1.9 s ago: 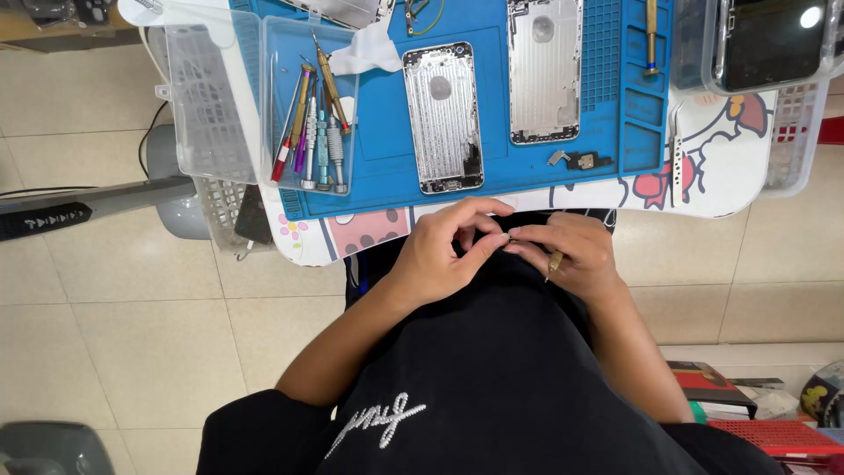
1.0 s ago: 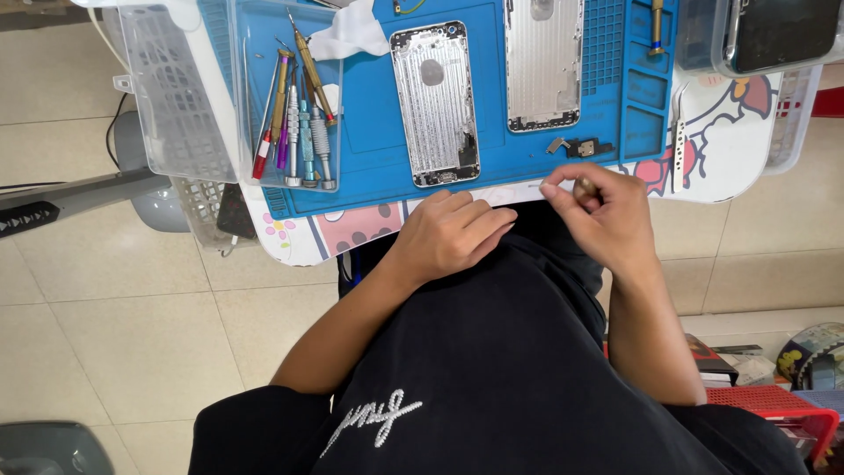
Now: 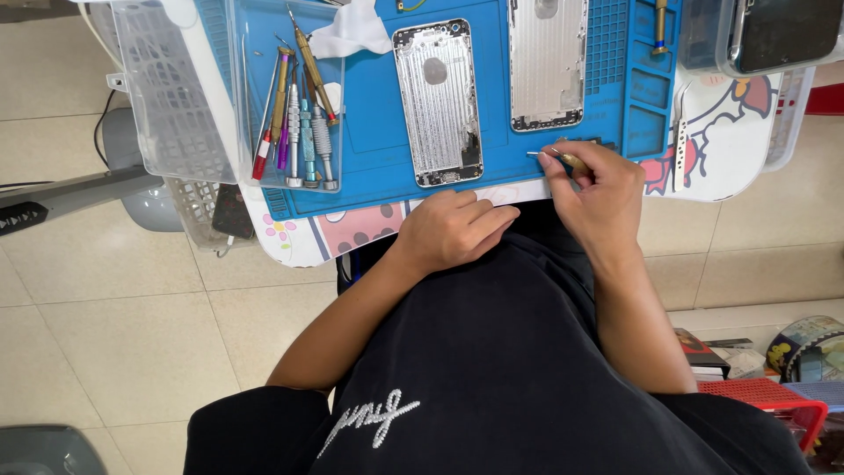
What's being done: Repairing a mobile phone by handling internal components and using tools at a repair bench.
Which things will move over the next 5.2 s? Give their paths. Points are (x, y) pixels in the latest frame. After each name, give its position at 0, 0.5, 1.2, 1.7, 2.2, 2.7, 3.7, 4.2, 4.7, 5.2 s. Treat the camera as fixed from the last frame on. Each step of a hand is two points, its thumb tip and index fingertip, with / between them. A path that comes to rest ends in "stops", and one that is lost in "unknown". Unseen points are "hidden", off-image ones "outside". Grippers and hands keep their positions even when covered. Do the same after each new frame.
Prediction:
gold precision screwdriver: (568, 161) (560, 182) (557, 183) (558, 182) (558, 180) (577, 168) (505, 199) (508, 190) stops
left hand: (508, 224)/(509, 214) (509, 224)/(508, 216) (512, 224)/(508, 217) (514, 221)/(505, 218) (516, 221)/(506, 217) (501, 228)/(501, 222) (456, 194)/(441, 146) stops
right hand: (546, 156)/(552, 148) (541, 170)/(543, 158) (537, 168)/(539, 157) (538, 166)/(543, 155) (543, 166)/(546, 154) (566, 182)/(591, 171) (500, 209)/(491, 192) (503, 195)/(494, 185) (497, 191)/(491, 184) (497, 191)/(493, 184)

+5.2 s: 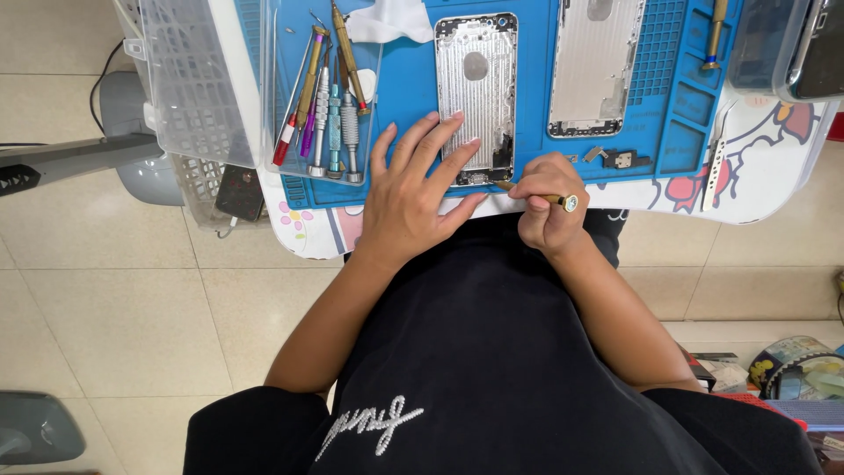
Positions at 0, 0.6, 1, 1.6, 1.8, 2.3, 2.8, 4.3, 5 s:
gold precision screwdriver: (537, 194) (528, 204) (538, 179) (502, 190) hidden hidden hidden (627, 185) (625, 185)
left hand: (481, 197)/(474, 145) (487, 197)/(480, 144) (490, 199)/(484, 144) (488, 199)/(480, 147) (489, 200)/(481, 146) (490, 199)/(482, 144) (488, 198)/(481, 146) (486, 195)/(480, 155) (560, 213)/(566, 176)
right hand: (528, 195)/(520, 187) (508, 200)/(498, 188) (515, 183)/(522, 171) (505, 201)/(498, 180) (504, 210)/(501, 191) (506, 205)/(499, 189) (500, 197)/(499, 171) (629, 182)/(649, 172) (626, 178)/(647, 167)

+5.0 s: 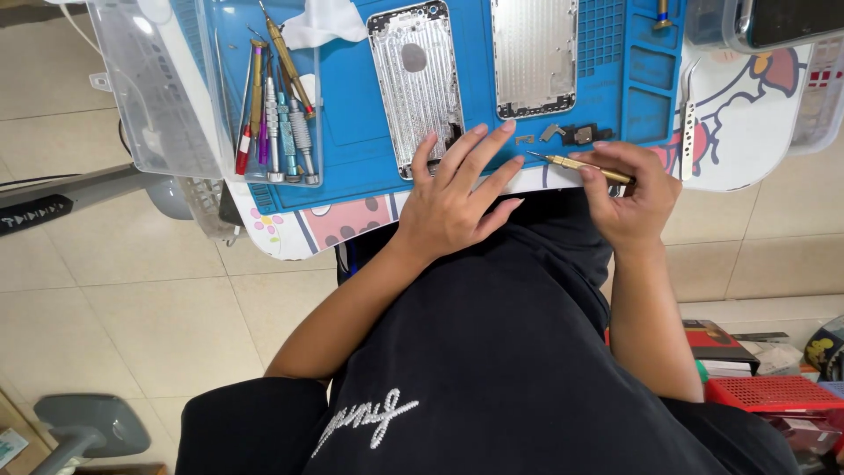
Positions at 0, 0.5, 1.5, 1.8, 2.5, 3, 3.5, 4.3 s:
gold precision screwdriver: (585, 166) (590, 170) (609, 159) (608, 160) (604, 168) (550, 170) (461, 184) (459, 180)
left hand: (519, 202)/(518, 163) (523, 203)/(525, 152) (521, 205)/(524, 147) (520, 205)/(522, 155) (505, 215)/(503, 152) (432, 189)/(407, 130) stops
right hand: (587, 159)/(605, 146) (593, 162)/(623, 144) (619, 150)/(637, 143) (618, 149)/(637, 142) (619, 156)/(630, 149) (550, 171)/(553, 163) (462, 188)/(459, 179) (457, 184)/(455, 174)

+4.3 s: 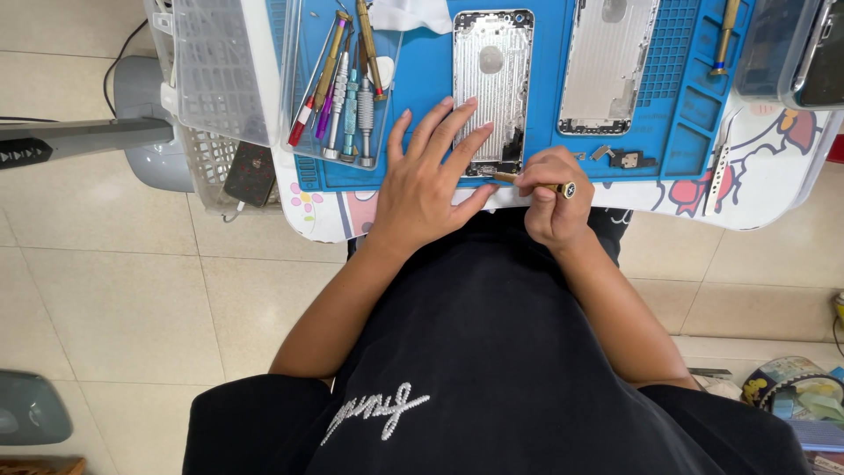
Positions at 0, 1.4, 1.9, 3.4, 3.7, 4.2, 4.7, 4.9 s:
gold precision screwdriver: (533, 182) (508, 184) (500, 185) hidden (539, 192) (557, 192) (587, 182) (658, 159)
left hand: (491, 190)/(487, 127) (494, 192)/(486, 131) (493, 196)/(487, 132) (492, 192)/(488, 133) (493, 189)/(486, 131) (490, 190)/(488, 171) (488, 184)/(482, 179) (483, 184)/(470, 187)
right hand: (536, 185)/(524, 176) (490, 188)/(503, 180) (490, 195)/(491, 175) (505, 193)/(488, 179) (521, 195)/(516, 166) (536, 196)/(552, 153) (574, 185)/(601, 151) (648, 152)/(678, 145)

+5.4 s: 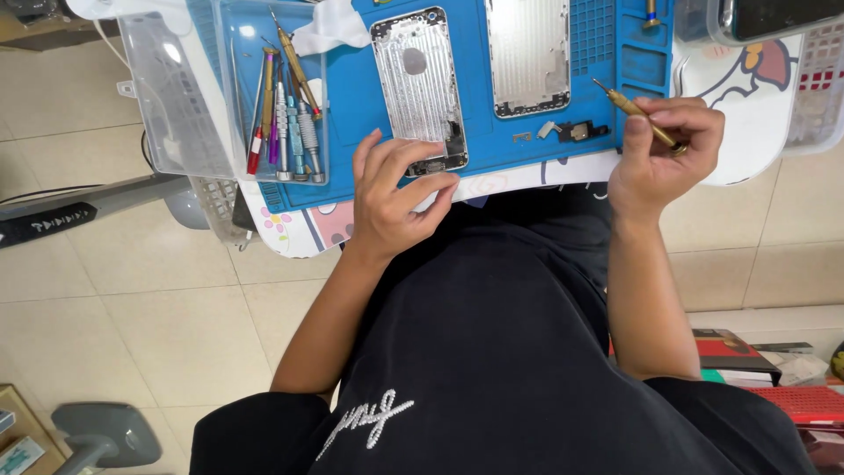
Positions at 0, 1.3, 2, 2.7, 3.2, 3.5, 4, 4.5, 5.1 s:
gold precision screwdriver: (641, 117) (619, 121) (618, 123) (617, 120) (618, 119) (619, 119) (619, 118) (630, 131) (497, 159)
left hand: (449, 187)/(449, 183) (493, 179)/(499, 160) (495, 179)/(504, 163) (497, 176)/(508, 156) (495, 177)/(508, 154) (496, 176)/(509, 151) (494, 178)/(502, 151) (432, 184)/(415, 137) (421, 189)/(404, 141)
right hand: (636, 115)/(663, 116) (613, 119)/(644, 117) (612, 119)/(642, 117) (611, 117)/(642, 116) (613, 115)/(643, 113) (613, 114)/(643, 114) (616, 116)/(644, 114) (660, 124)/(654, 123) (500, 157)/(500, 149)

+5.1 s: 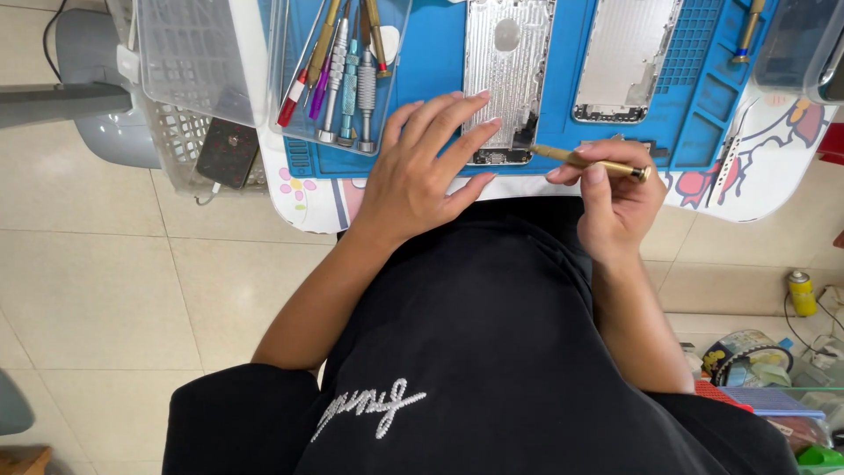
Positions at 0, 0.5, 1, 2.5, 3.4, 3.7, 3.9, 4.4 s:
gold precision screwdriver: (585, 162) (563, 175) (568, 179) (568, 182) (555, 185) (545, 183) stops
right hand: (592, 161)/(589, 152) (585, 187)/(564, 169) (581, 199)/(562, 175) (573, 192)/(558, 174) (539, 190)/(545, 170) (534, 188)/(555, 186) (525, 177)/(551, 177) (542, 186)/(535, 174)

